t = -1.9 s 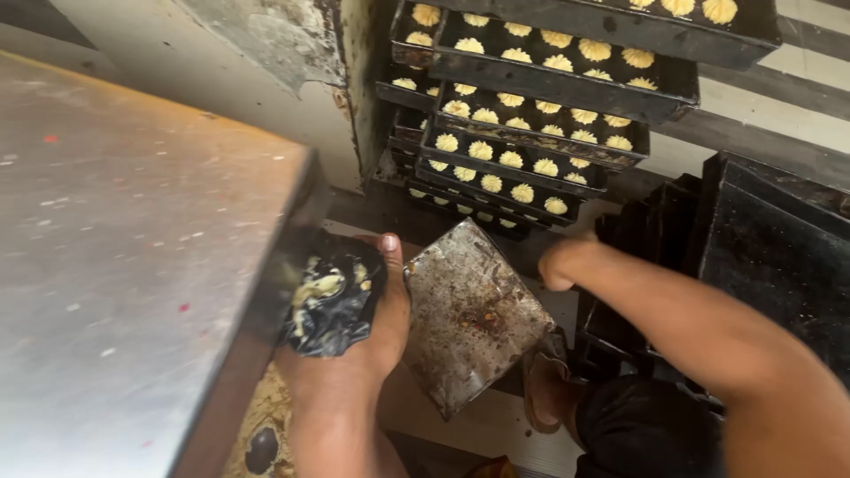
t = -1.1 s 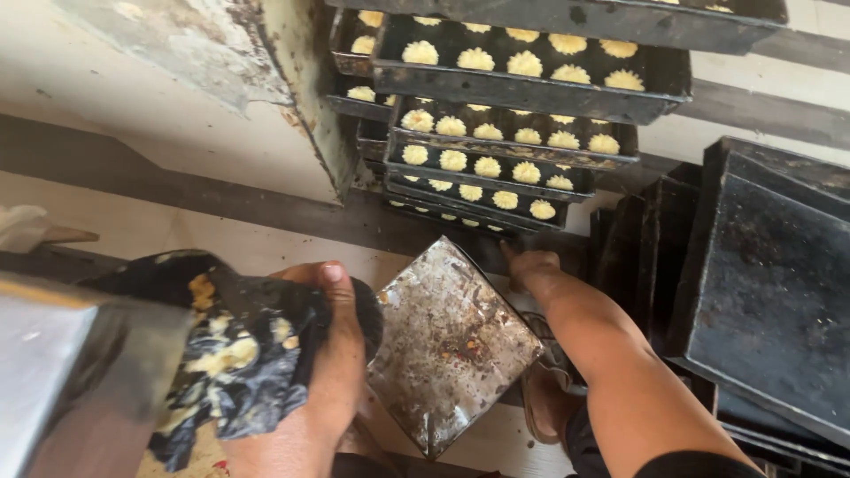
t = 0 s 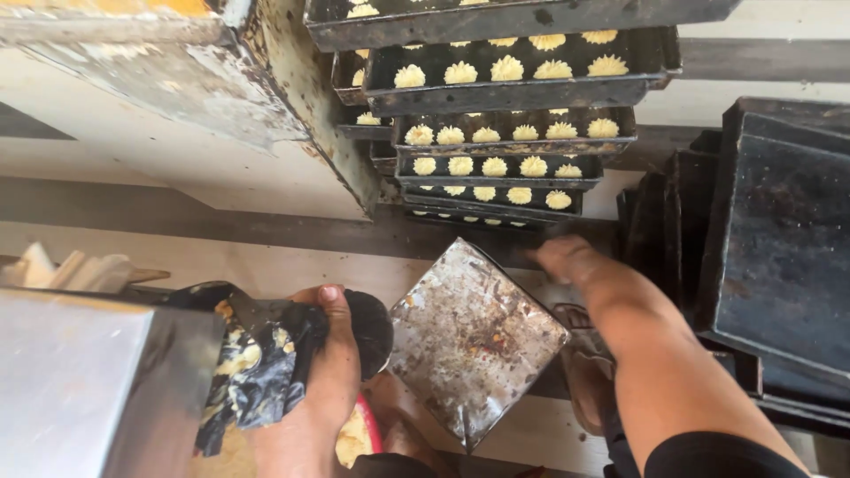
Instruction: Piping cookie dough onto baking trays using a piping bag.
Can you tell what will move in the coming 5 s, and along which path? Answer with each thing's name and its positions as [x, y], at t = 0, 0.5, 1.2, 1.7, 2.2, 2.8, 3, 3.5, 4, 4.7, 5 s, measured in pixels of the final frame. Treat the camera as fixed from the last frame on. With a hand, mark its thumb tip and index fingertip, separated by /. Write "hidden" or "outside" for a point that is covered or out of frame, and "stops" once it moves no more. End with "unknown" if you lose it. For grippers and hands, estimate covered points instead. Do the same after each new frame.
black piping bag: [292, 352] [296, 385] [310, 425] [318, 417] [276, 448] outside [340, 461] [330, 441] outside outside outside
black rectangular baking tray: [790, 246] [790, 246] [790, 246] [790, 246] outside outside outside outside outside [519, 299] [460, 285]
left hand: [331, 290]/[324, 301] [350, 324]/[342, 329] [380, 381]/[364, 378] [385, 378]/[364, 357] [370, 379]/[369, 367] [406, 428]/[408, 405] [426, 423]/[403, 396] [418, 410]/[382, 378] outside outside outside
right hand: [552, 273]/[517, 246] [557, 252]/[515, 213] [554, 188]/[547, 130] [551, 162]/[585, 72] [743, 310]/[799, 275] outside outside outside unknown

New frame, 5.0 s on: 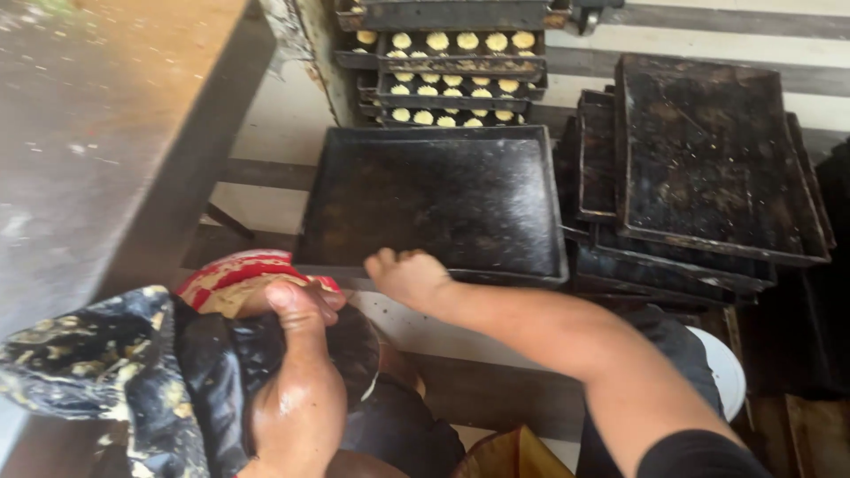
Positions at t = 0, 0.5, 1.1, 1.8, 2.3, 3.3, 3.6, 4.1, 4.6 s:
black piping bag: [212, 385] [251, 341] [257, 307] [290, 270] [404, 278] [442, 256] [448, 243] stops
black rectangular baking tray: [436, 203] [425, 197] [420, 217] [434, 203] stops
left hand: [298, 290]/[335, 305] [327, 241]/[355, 270] [327, 220]/[351, 247] [352, 199]/[375, 221] [395, 200]/[429, 256] [448, 199]/[457, 233] [451, 180]/[456, 229] [532, 243]/[506, 251] [524, 255]/[507, 257]
right hand: [383, 283]/[384, 268] [463, 184]/[501, 146] [496, 289]/[505, 235] [514, 307]/[523, 291] [481, 354]/[435, 273] [516, 301]/[467, 265] [518, 283]/[485, 277] [520, 295]/[504, 287] [521, 297]/[510, 287]

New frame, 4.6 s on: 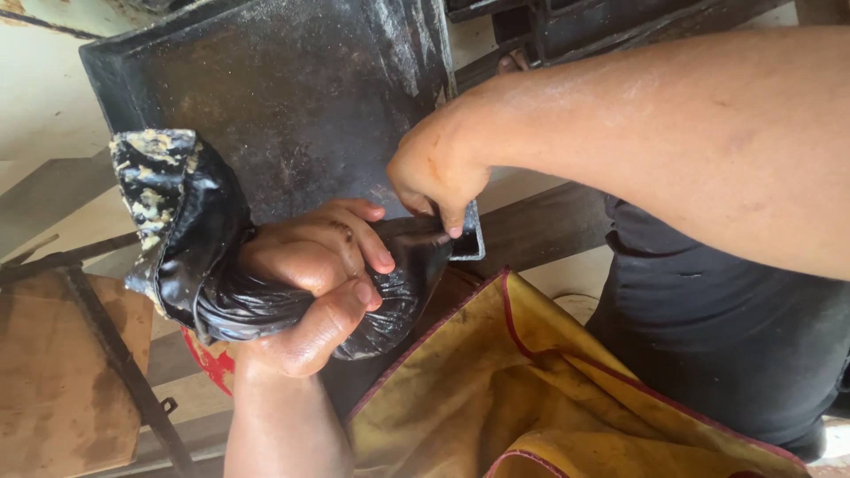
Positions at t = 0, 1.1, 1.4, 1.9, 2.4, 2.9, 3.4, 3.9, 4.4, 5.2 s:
black piping bag: [292, 285] [263, 279] [283, 237] [295, 239] [261, 250] [316, 143] [330, 121] [209, 162] [186, 108] [273, 145]
left hand: [367, 295]/[343, 311] [297, 277]/[280, 299] [356, 228]/[329, 260] [375, 215]/[345, 254] [332, 226]/[313, 265] [388, 107]/[364, 151] [409, 84]/[382, 139] [90, 93]/[157, 150] [205, 129]/outside [289, 116]/[290, 161]
right hand: [459, 238]/[446, 220] [449, 197]/[421, 179] [461, 187]/[440, 166] [466, 174]/[444, 166] [460, 163]/[442, 149] [486, 109]/[453, 109] [486, 101]/[437, 103] [391, 141]/[332, 88] [368, 124]/[305, 57] [446, 143]/[419, 135]

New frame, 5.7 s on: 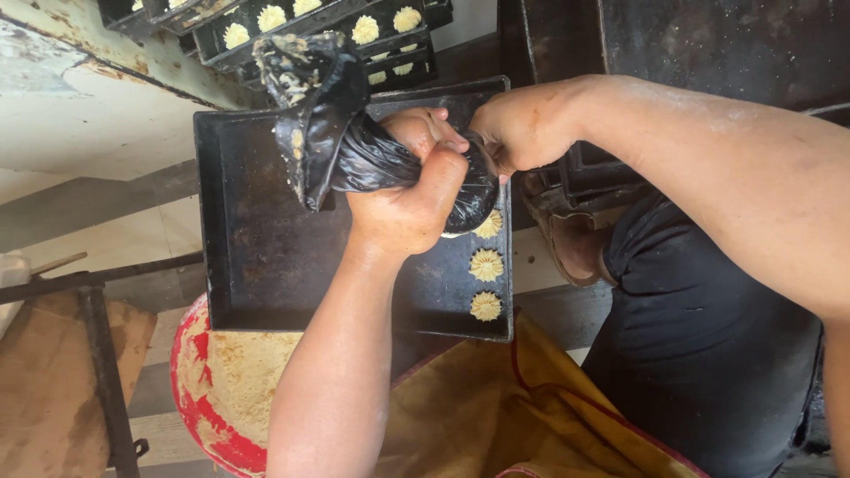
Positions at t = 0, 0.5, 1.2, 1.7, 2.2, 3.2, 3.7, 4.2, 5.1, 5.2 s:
black piping bag: [385, 153] [392, 144] [375, 93] [386, 96] [287, 184] [318, 349] [322, 342] [327, 345] [328, 351] [316, 349]
left hand: [455, 149]/[432, 174] [457, 137]/[434, 163] [429, 65]/[423, 100] [441, 74]/[429, 105] [358, 172]/[322, 89] [237, 370]/[309, 369] [319, 323]/[324, 357] [347, 332]/[349, 357] [355, 326]/[358, 350] [342, 332]/[341, 354]
right hand: [503, 179]/[502, 177] [510, 164]/[502, 166] [503, 123]/[480, 124] [506, 124]/[483, 121] [435, 211]/[374, 161] [431, 306]/[388, 295] [435, 289]/[403, 283] [443, 289]/[415, 290] [441, 289]/[411, 288] [440, 285]/[412, 283]

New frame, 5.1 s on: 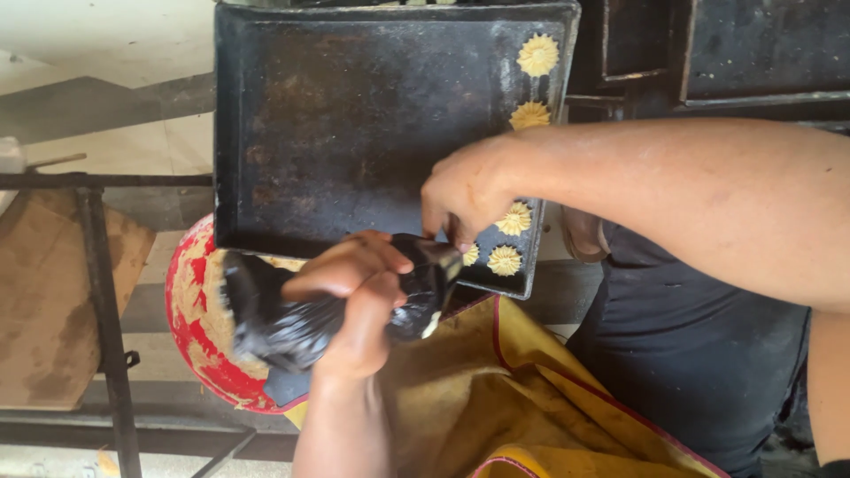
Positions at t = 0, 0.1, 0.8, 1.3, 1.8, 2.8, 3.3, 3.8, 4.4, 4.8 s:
black piping bag: [348, 303] [337, 298] [355, 266] [358, 260] [340, 193] [348, 183] [349, 155] [358, 148] [328, 121] [329, 111]
left hand: [387, 276]/[388, 301] [377, 279]/[373, 302] [411, 239]/[389, 271] [417, 237]/[411, 257] [393, 172]/[381, 202] [418, 149]/[394, 181] [401, 102]/[391, 145] [420, 88]/[394, 137] [384, 42]/[384, 94] [383, 39]/[386, 86]
right hand: [466, 252]/[431, 249] [466, 247]/[434, 244] [475, 221]/[442, 218] [477, 218]/[444, 214] [479, 188]/[453, 173] [485, 175]/[465, 170] [486, 128]/[460, 120] [489, 120]/[457, 109] [478, 100]/[462, 96] [479, 84]/[466, 80]

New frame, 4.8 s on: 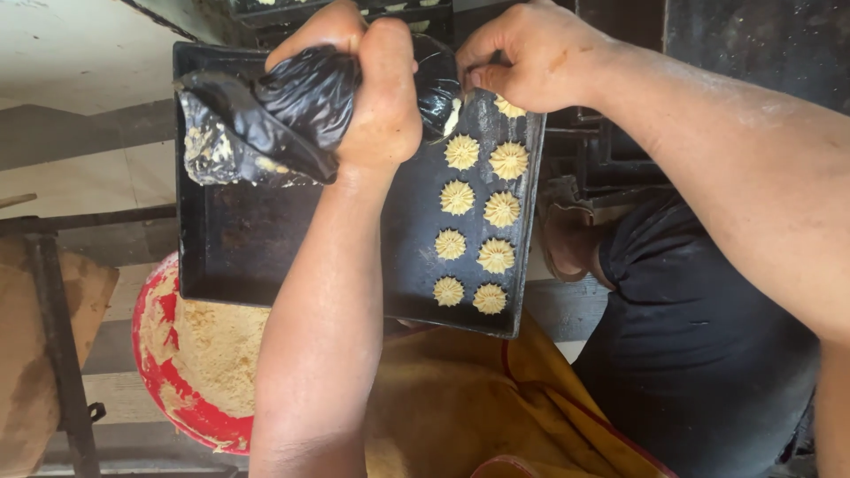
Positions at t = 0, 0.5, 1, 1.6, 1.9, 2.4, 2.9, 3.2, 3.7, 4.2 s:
black piping bag: [325, 104] [313, 98] [239, 229] [283, 318] [281, 324] [279, 335] [287, 344] [283, 342] [279, 298] [279, 300]
left hand: [383, 30]/[385, 77] [371, 9]/[365, 66] [280, 257]/[203, 105] [210, 322]/[282, 310] [242, 322]/[291, 322] [292, 294]/[306, 322] [309, 301]/[316, 327] [309, 298]/[315, 324] [291, 247]/[301, 272] [307, 244]/[320, 269]
right hand: [474, 82]/[461, 78] [475, 102]/[450, 65] [376, 240]/[329, 198] [395, 280]/[347, 271] [387, 272]/[353, 270] [390, 271]/[357, 267] [392, 269]/[357, 268] [391, 270]/[357, 269] [390, 231]/[367, 242] [391, 231]/[369, 238]

